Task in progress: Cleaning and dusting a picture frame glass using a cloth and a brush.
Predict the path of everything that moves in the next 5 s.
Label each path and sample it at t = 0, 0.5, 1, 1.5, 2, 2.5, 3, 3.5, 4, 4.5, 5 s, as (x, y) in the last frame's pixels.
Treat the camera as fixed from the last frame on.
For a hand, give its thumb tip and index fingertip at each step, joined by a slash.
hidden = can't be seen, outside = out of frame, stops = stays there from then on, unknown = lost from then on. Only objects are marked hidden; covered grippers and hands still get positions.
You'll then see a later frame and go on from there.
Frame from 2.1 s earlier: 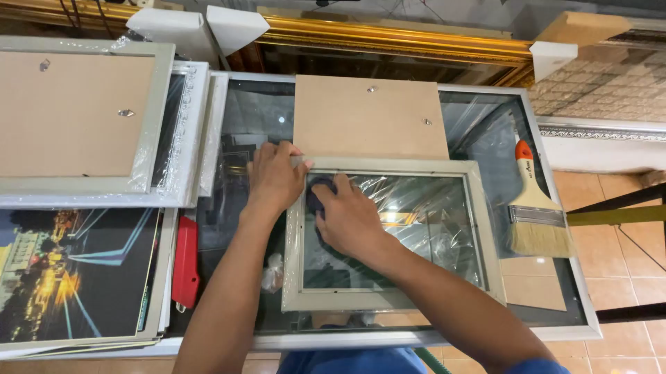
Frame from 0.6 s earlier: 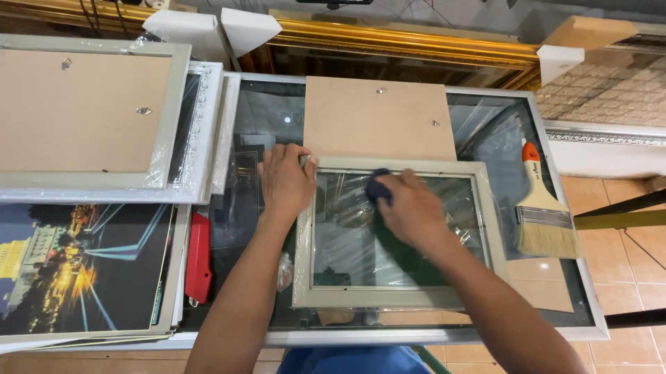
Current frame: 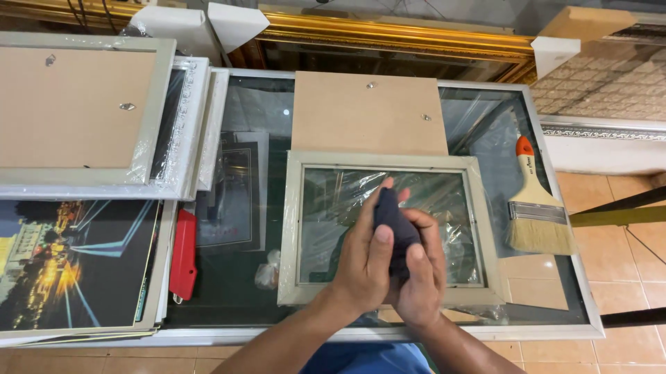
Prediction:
dark blue cloth: (396, 231) (331, 191) (352, 185) (381, 185) (403, 178) (340, 187) (326, 190) (311, 194) (444, 200) (359, 209) (369, 226)
left hand: (387, 229)/(387, 183) (329, 186)/(331, 156) (356, 195)/(340, 184) (385, 196)/(376, 185) (412, 194)/(403, 186) (343, 197)/(332, 191) (456, 198)/(448, 191) (312, 207)/(300, 197) (447, 219)/(439, 200) (364, 225)/(352, 212) (365, 243)/(360, 227)
right hand: (415, 249)/(401, 215) (453, 179)/(461, 156) (469, 167)/(462, 155) (464, 174)/(456, 154) stops

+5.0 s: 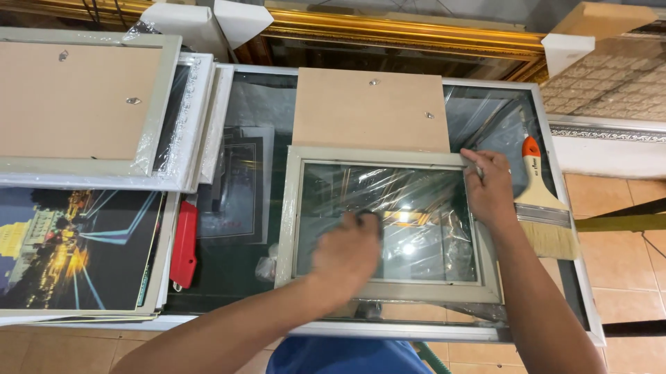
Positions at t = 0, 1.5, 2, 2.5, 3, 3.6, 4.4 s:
dark blue cloth: (368, 221) (459, 241) (350, 183) hidden hidden (452, 191) (310, 182)
left hand: (363, 238)/(359, 222) (450, 242)/(446, 244) (349, 202)/(346, 193) (464, 188)/(458, 192) (482, 253)/(469, 251) (444, 170)/(461, 173) (297, 146)/(294, 149)
right hand: (470, 173)/(461, 151) (472, 172)/(463, 150) (472, 172)/(463, 150) (483, 165)/(472, 150) (480, 158)/(468, 152) (445, 187)/(465, 146) (315, 194)/(317, 173)

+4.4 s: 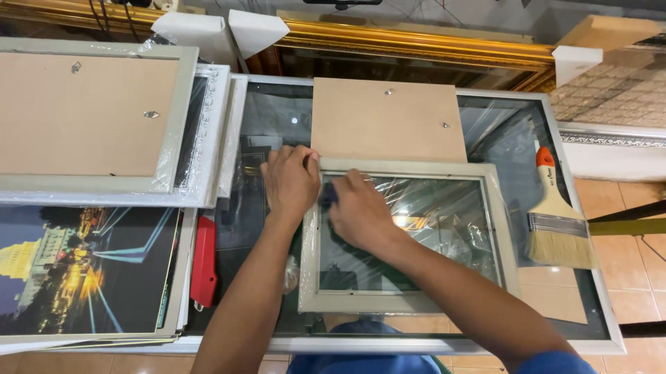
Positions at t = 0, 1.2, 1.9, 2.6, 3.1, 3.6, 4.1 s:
dark blue cloth: (330, 195) (341, 280) (373, 222) (410, 223) (461, 215) (353, 196) (377, 205)
right hand: (336, 207)/(337, 186) (356, 288)/(337, 279) (373, 243)/(378, 199) (410, 241)/(417, 216) (463, 219)/(460, 187) (354, 208)/(350, 191) (364, 232)/(373, 207)

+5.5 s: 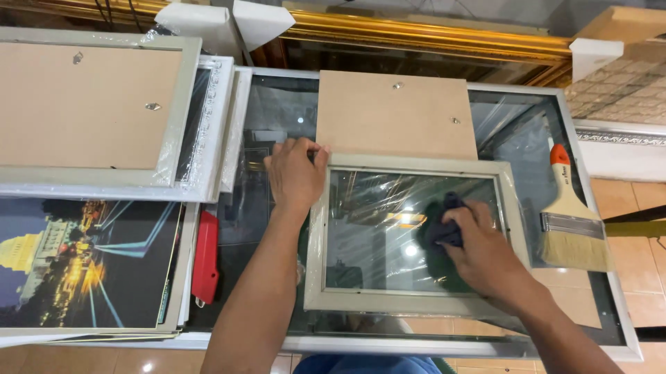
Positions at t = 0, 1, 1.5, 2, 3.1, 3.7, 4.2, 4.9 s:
dark blue cloth: (448, 220) (336, 193) (434, 198) (464, 195) (451, 237) (471, 235) (448, 216) (378, 230)
right hand: (448, 249)/(447, 221) (352, 220)/(334, 205) (447, 221)/(437, 197) (472, 222)/(468, 202) (455, 264)/(450, 233) (473, 259)/(474, 234) (458, 238)/(451, 213) (398, 247)/(382, 228)

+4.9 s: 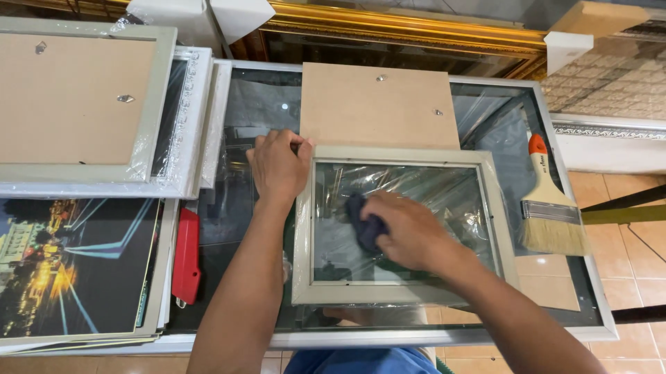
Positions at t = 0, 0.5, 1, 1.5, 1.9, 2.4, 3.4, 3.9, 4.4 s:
dark blue cloth: (364, 221) (334, 184) (446, 181) (366, 174) (476, 210) (345, 241) (400, 209) (325, 200) (351, 189)
right hand: (384, 238)/(368, 219) (330, 207)/(335, 156) (441, 197)/(451, 174) (372, 191)/(369, 170) (472, 212)/(466, 202) (356, 268)/(344, 262) (405, 224)/(399, 209) (326, 224)/(317, 194) (355, 203)/(354, 175)

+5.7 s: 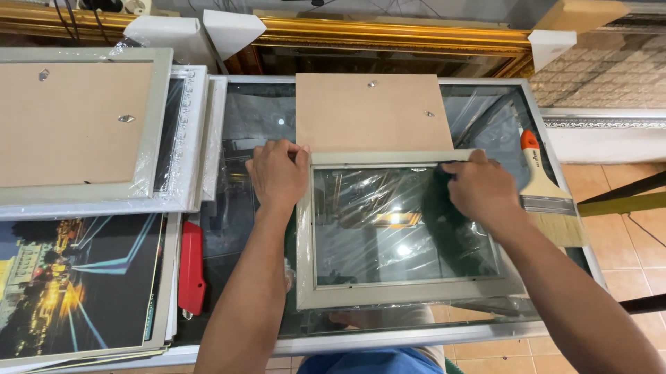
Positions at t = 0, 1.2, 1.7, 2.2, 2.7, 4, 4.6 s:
dark blue cloth: (446, 175) (453, 193) (352, 191) (357, 179) (460, 179) (407, 210) (351, 222)
right hand: (456, 182)/(450, 173) (454, 202)/(458, 190) (356, 205)/(354, 188) (354, 189)/(358, 179) (461, 184)/(462, 177) (406, 225)/(405, 200) (351, 243)/(346, 216)

